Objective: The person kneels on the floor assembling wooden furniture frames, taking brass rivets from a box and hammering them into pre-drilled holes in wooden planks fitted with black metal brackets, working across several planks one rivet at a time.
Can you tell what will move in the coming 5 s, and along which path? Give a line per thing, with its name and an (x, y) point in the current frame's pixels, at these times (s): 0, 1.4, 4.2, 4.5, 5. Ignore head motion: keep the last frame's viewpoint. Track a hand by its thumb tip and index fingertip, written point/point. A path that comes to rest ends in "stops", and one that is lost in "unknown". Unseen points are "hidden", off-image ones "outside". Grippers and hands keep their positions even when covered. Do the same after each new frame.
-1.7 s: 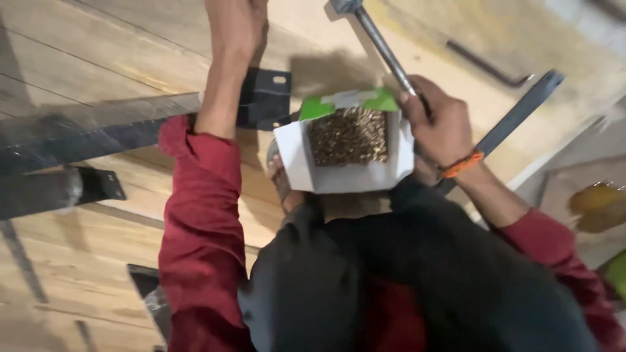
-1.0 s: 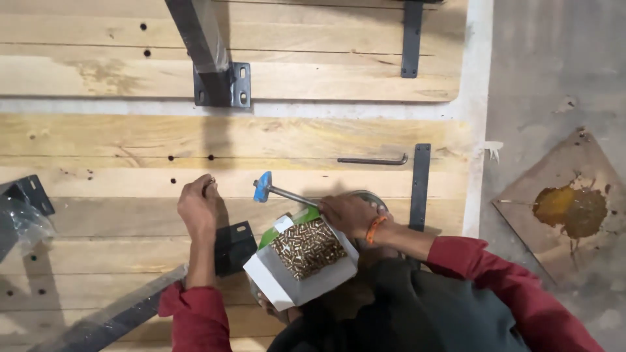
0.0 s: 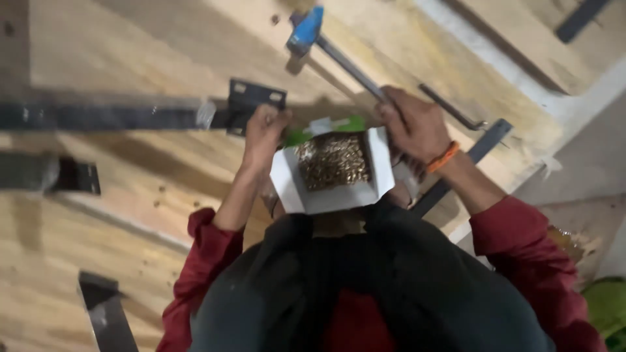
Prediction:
hammer with blue head and steel handle: (347, 65) (345, 50) (381, 74) (384, 50) (374, 28)
left hand: (283, 119)/(281, 122) (292, 117)/(301, 113) unknown
right hand: (385, 107)/(378, 98) (353, 77)/(357, 80) (398, 101)/(386, 110) (400, 81)/(399, 73) (377, 42)/(375, 29)

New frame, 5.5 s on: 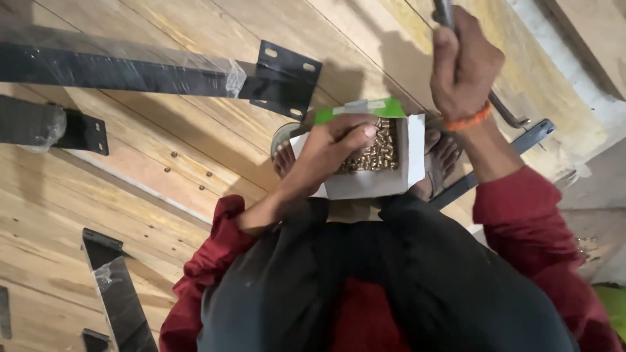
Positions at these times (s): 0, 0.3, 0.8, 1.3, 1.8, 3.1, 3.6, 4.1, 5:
hammer with blue head and steel handle: (443, 12) (393, 10) outside outside (417, 0) (416, 35) (416, 47) (423, 51) hidden
left hand: (371, 130)/(376, 123) (377, 130)/(378, 132) (382, 139)/(386, 134) (383, 145)/(387, 140) (379, 137)/(386, 127) unknown
right hand: (439, 28)/(438, 13) (419, 33)/(417, 20) (414, 21)/(413, 13) (420, 29)/(423, 14) (418, 29)/(419, 17) (404, 78)/(410, 76) (404, 79)/(409, 78) (420, 78)/(410, 80) (372, 2)/(367, 6)

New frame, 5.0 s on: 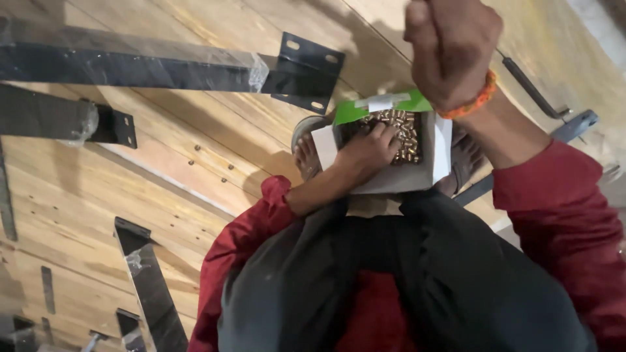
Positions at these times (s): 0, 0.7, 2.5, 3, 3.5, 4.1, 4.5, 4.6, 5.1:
hammer with blue head and steel handle: hidden outside (446, 29) (451, 34) (456, 39) outside outside outside outside
right hand: (413, 5)/(407, 9) outside (461, 54)/(459, 39) (465, 51)/(461, 38) (472, 54)/(458, 41) (434, 7)/outside (435, 2)/outside (420, 2)/outside (410, 1)/outside

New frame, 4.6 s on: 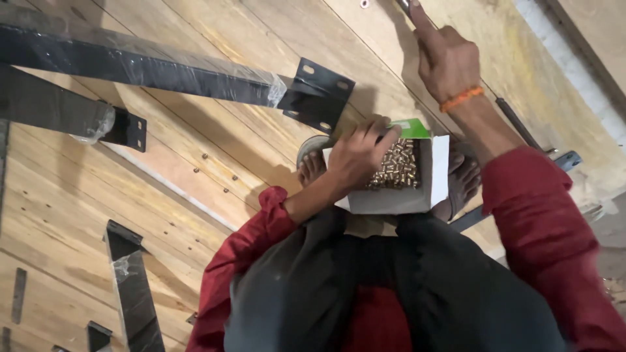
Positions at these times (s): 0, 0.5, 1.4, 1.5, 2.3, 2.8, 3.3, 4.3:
hammer with blue head and steel handle: (404, 5) (402, 8) (414, 11) (438, 28) (492, 67) (492, 67) (492, 67) hidden
white and green cardboard box of brass rivets: (389, 167) (388, 168) (390, 168) (389, 169) (431, 180) (436, 70) (416, 50) outside
dark L-shaped hex key: (520, 127) (520, 127) (520, 127) (520, 127) (520, 127) (520, 127) (503, 116) (458, 198)
left hand: (380, 147)/(396, 128) (379, 146)/(396, 127) (379, 143)/(398, 123) (379, 144)/(399, 123) (395, 133)/(402, 126) (362, 31)/(356, 28) outside (415, 119)/(424, 106)
right hand: (427, 41)/(419, 12) (419, 39)/(412, 6) (423, 37)/(419, 6) (446, 53)/(451, 25) (535, 200)/(540, 192) (517, 201)/(518, 195) (514, 136)/(513, 121) (463, 209)/(470, 200)

